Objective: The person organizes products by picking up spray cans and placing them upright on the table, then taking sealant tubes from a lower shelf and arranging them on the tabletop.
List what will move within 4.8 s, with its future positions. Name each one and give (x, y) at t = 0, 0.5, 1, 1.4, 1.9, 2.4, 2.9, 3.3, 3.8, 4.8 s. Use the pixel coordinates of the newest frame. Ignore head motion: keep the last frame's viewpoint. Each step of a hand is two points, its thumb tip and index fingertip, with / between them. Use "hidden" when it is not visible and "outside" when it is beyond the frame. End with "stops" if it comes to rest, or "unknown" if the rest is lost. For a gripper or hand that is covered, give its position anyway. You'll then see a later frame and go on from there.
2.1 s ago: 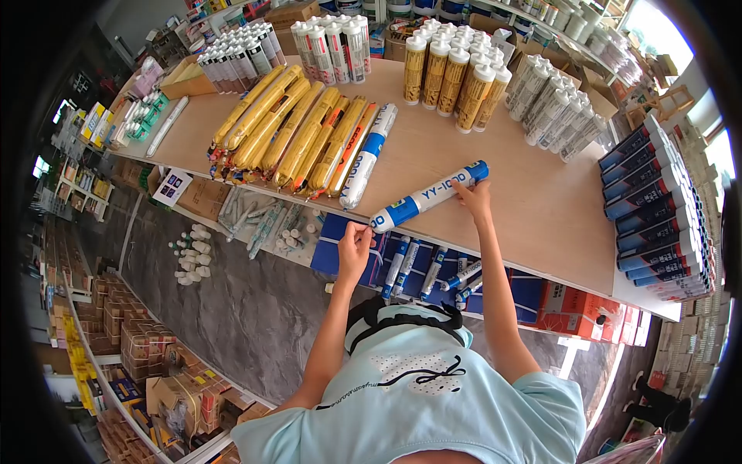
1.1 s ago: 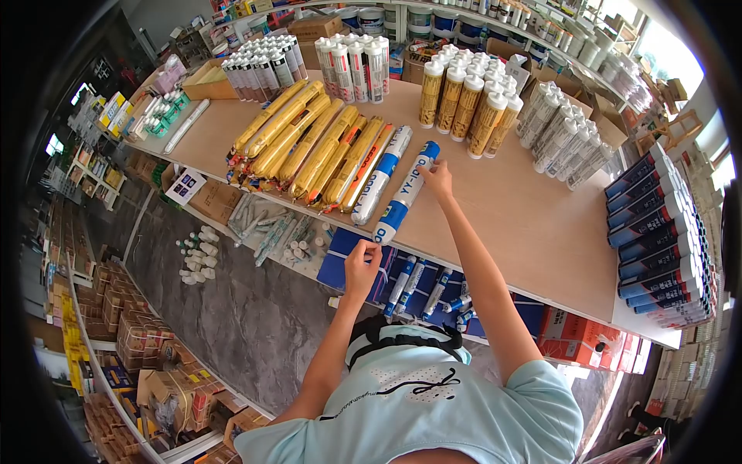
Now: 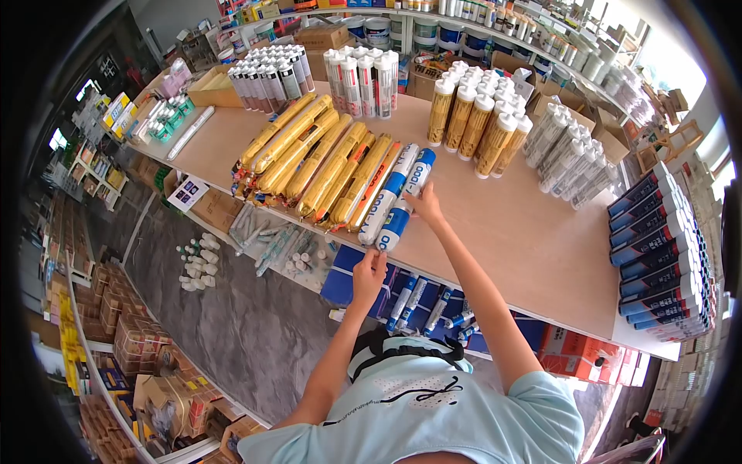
blue and white YY-1000 sealant tube: (407, 198) (408, 200) (407, 201) (409, 202) (408, 202) (408, 201) (422, 208) (419, 206) (407, 201) (407, 200)
left hand: (384, 255)/(382, 260) (386, 257)/(385, 263) (363, 241)/(372, 252) (371, 244)/(368, 255) (369, 249)/(361, 252) (387, 254)/(392, 268) (398, 266)/(394, 264) (403, 263)/(396, 266) (382, 252)/(389, 262) (417, 291)/(415, 286)
right hand: (402, 193)/(419, 188) (402, 195)/(419, 197) (404, 197)/(420, 199) (412, 201)/(425, 204) (419, 205)/(424, 207) (422, 211)/(423, 209) (433, 204)/(429, 211) (421, 199)/(425, 206) (404, 202)/(410, 206) (455, 246)/(448, 257)

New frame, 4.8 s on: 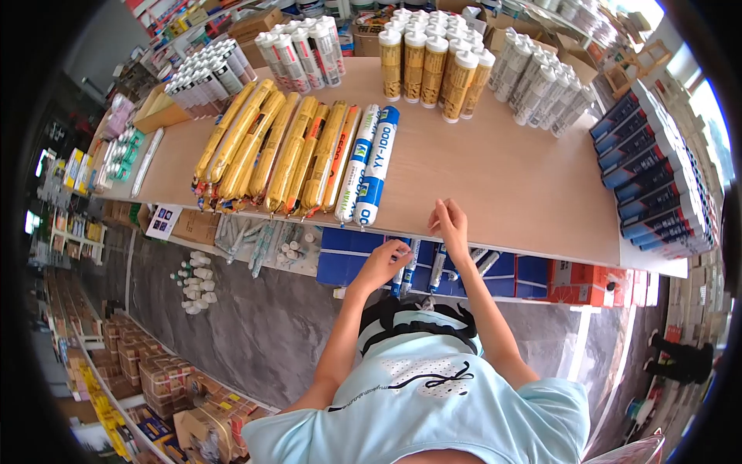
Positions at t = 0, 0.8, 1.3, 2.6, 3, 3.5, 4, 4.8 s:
blue and white YY-1000 sealant tube: hidden (485, 267) (485, 267) (485, 267) (483, 268) (495, 275) (482, 298) (519, 302)
left hand: (411, 257)/(408, 252) (455, 277)/(459, 270) (486, 316)/(490, 302) (465, 288)/(457, 278) (472, 282)/(463, 284) (489, 284)/(481, 287) (477, 313)/(470, 316) (484, 323)/(479, 323)
right hand: (439, 201)/(435, 214) (484, 289)/(482, 293) (507, 305)/(506, 312) (475, 315)/(473, 312) (473, 324)/(471, 322) (479, 313)/(472, 319) (487, 288)/(473, 291) (521, 297)/(516, 301)

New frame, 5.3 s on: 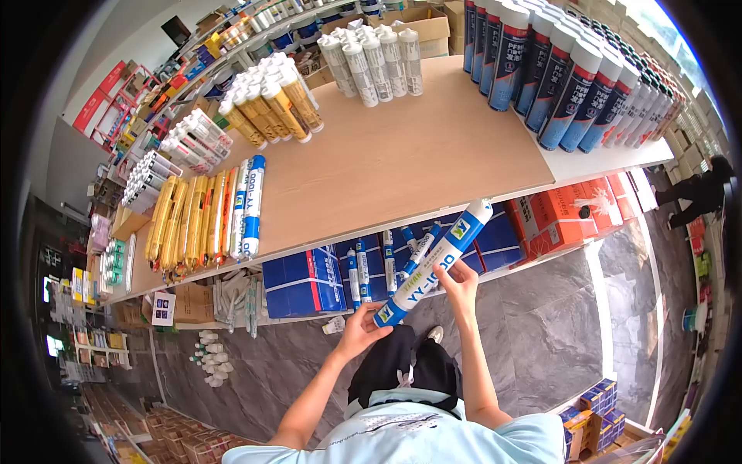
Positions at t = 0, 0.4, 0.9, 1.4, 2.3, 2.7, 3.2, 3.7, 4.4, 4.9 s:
blue and white YY-1000 sealant tube: (434, 263) (376, 236) (334, 218) (323, 219) (324, 221) (326, 220) (334, 215) (340, 209) (332, 216) (299, 210)
left hand: (389, 330)/(382, 306) (348, 299)/(343, 286) (310, 268)/(315, 266) (317, 275)/(300, 258) (315, 269)/(296, 254) (316, 270)/(297, 255) (324, 239)/(305, 222) (334, 231)/(321, 213) (313, 268)/(310, 259) (294, 259)/(281, 252)
right hand: (435, 267)/(438, 259) (378, 228)/(388, 230) (345, 206)/(355, 213) (327, 194)/(337, 186) (319, 197)/(310, 179) (321, 200)/(315, 183) (342, 167)/(344, 164) (350, 163)/(348, 163) (339, 192)/(366, 179) (303, 187)/(321, 174)

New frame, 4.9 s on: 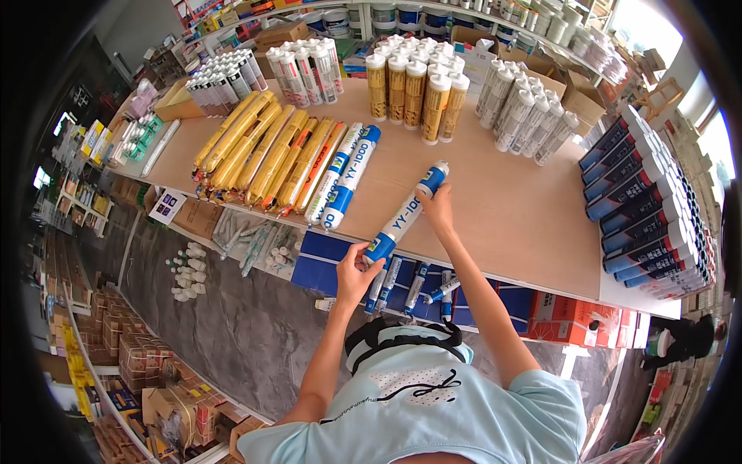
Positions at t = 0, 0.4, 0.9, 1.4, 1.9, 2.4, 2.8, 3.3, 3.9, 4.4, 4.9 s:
blue and white YY-1000 sealant tube: (407, 215) (384, 200) (381, 201) (377, 195) (369, 185) stops
left hand: (384, 261)/(370, 246) (366, 251)/(350, 236) (357, 255)/(345, 252) (357, 249)/(347, 252) (357, 238)/(347, 242) (352, 235)/(343, 239) (355, 238)/(349, 237) (354, 232)/(352, 231) (352, 237)/(345, 231) (354, 238)/(343, 235) (349, 237)/(348, 239)
right hand: (415, 191)/(434, 187) (392, 184)/(413, 178) (384, 188)/(398, 190) (377, 182)/(394, 180) (368, 171)/(384, 166) (366, 168)/(382, 170) (369, 173)/(389, 175) (368, 168)/(381, 172) stops

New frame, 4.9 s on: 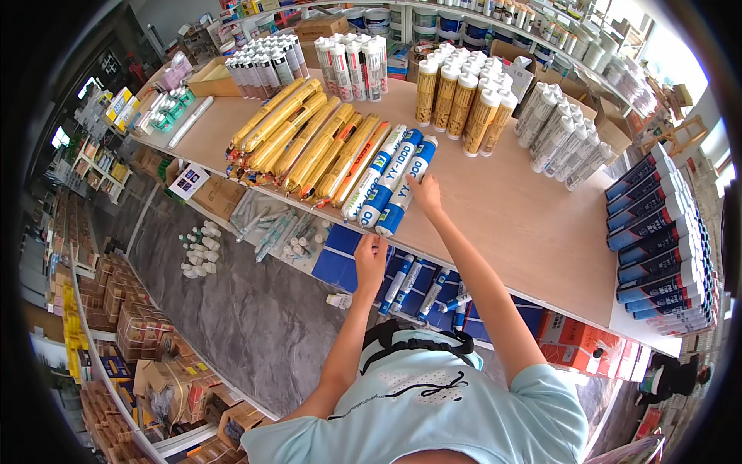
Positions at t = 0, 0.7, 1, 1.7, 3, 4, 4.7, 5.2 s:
blue and white YY-1000 sealant tube: (457, 302) (457, 302) (457, 302) (457, 302) (474, 296) (466, 322) (475, 347) (502, 363)
left hand: (385, 237)/(383, 239) (402, 269)/(400, 264) (415, 279)/(416, 274) (460, 346)/(468, 338) (454, 310)/(455, 297) (456, 337)/(447, 336) (449, 364)/(445, 354) (459, 381)/(461, 363)
right hand: (406, 175)/(421, 180) (443, 201)/(446, 196) (451, 265)/(454, 259) (474, 351)/(478, 344) (451, 351)/(456, 346) (474, 325)/(459, 326) (488, 345)/(481, 343) (516, 366)/(511, 359)

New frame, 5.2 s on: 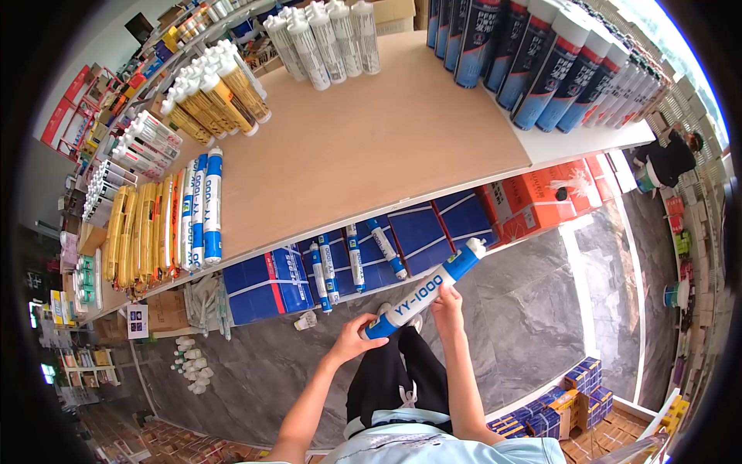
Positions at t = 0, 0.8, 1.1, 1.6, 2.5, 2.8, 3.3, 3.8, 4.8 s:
blue and white YY-1000 sealant tube: (423, 292) (363, 240) (328, 231) (336, 213) (321, 201) (311, 201) (332, 176) (358, 111) (331, 180)
left hand: (386, 341)/(379, 321) (307, 314)/(284, 287) (243, 287)/(225, 257) (246, 263)/(250, 245) (229, 259)/(241, 245) (235, 256)/(218, 234) (267, 185)/(224, 141) (323, 77)/(292, 47) (251, 228)/(263, 229)
right hand: (442, 285)/(434, 279) (387, 227)/(376, 218) (350, 236)/(355, 199) (350, 220)/(352, 188) (346, 186)/(347, 181) (356, 158)/(335, 158) (348, 155)/(320, 154) (355, 140)/(328, 131) (366, 140)/(365, 140)

